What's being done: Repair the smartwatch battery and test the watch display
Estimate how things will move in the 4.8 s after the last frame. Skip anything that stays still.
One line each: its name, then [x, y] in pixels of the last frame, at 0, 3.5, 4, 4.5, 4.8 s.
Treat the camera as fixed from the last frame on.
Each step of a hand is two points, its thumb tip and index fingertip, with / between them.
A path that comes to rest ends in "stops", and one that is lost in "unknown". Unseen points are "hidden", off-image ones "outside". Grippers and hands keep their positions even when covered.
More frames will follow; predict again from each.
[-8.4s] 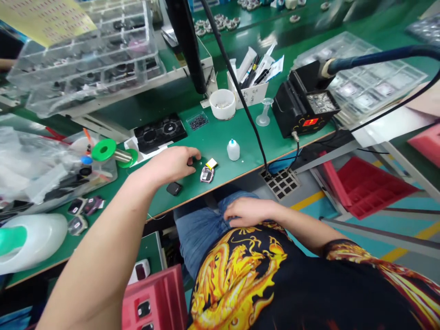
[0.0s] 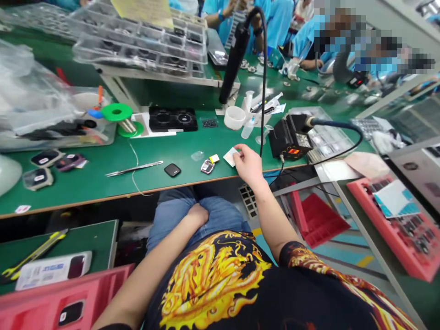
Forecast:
black electric screwdriver: [234, 62] hidden [256, 57] [245, 53] [242, 57]

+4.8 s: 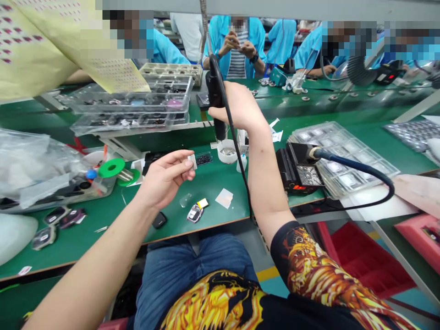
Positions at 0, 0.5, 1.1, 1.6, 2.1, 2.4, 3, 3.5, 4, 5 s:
black electric screwdriver: [217, 101] [213, 103] [214, 131] stops
small metal razor blade: [192, 162] [165, 207] [183, 235] [195, 245] [215, 245] [227, 220] [229, 197] stops
left hand: [194, 163]/[193, 153] [170, 208]/[167, 198] [190, 240]/[186, 230] [197, 242]/[196, 238] [212, 244]/[215, 243] [216, 239]/[220, 227] [234, 221]/[230, 202] [233, 220]/[230, 202] [233, 221]/[230, 201] [232, 221]/[234, 207]
right hand: [215, 110]/[221, 103] [212, 113]/[217, 106] [229, 110]/[238, 104] [191, 270]/[193, 258] [216, 251]/[216, 252] [231, 221]/[228, 221] [235, 198]/[231, 199] stops

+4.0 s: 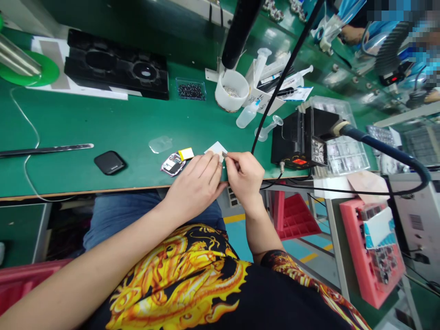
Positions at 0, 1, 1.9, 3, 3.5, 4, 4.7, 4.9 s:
left hand: [224, 182]/[225, 161] [223, 182]/[227, 167] [214, 182]/[228, 169] stops

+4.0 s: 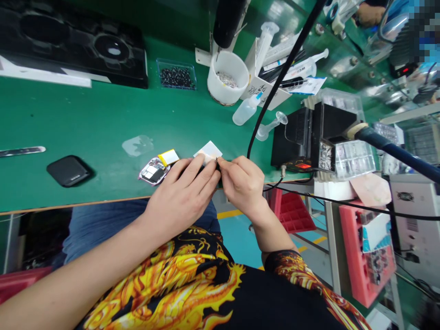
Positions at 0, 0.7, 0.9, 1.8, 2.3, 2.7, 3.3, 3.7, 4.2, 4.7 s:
small white wipe: [209, 152] [209, 153] [209, 153] [213, 162] [211, 166] [213, 169] [210, 168] stops
small metal razor blade: [217, 159] [219, 161] [218, 161] [229, 157] [228, 158] [225, 159] [219, 164] [216, 165] stops
left hand: [210, 187]/[220, 171] [209, 189]/[222, 172] [210, 188]/[220, 173] [210, 193]/[219, 175] [208, 192]/[217, 176] [209, 191]/[218, 176] [205, 192]/[216, 178] stops
right hand: [224, 164]/[217, 162] [226, 165]/[218, 164] [225, 165]/[218, 165] [234, 163]/[227, 159] [234, 164]/[227, 161] [232, 164]/[225, 162] [226, 166]/[218, 167] [223, 167]/[215, 169] stops

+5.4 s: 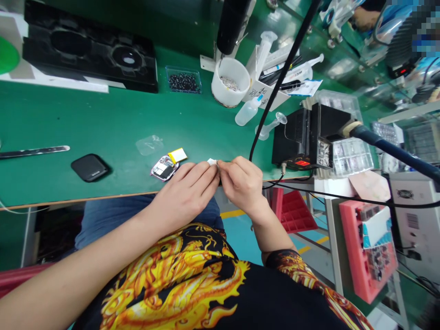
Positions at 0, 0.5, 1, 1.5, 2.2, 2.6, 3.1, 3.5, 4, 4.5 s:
right hand: [222, 166]/[219, 170] [222, 166]/[219, 170] [222, 167]/[219, 170] [223, 167]/[220, 171] [224, 166]/[222, 172] [226, 167]/[222, 172] [231, 162]/[223, 163] [228, 164]/[220, 165] [226, 163]/[219, 165] [223, 166]/[219, 170]

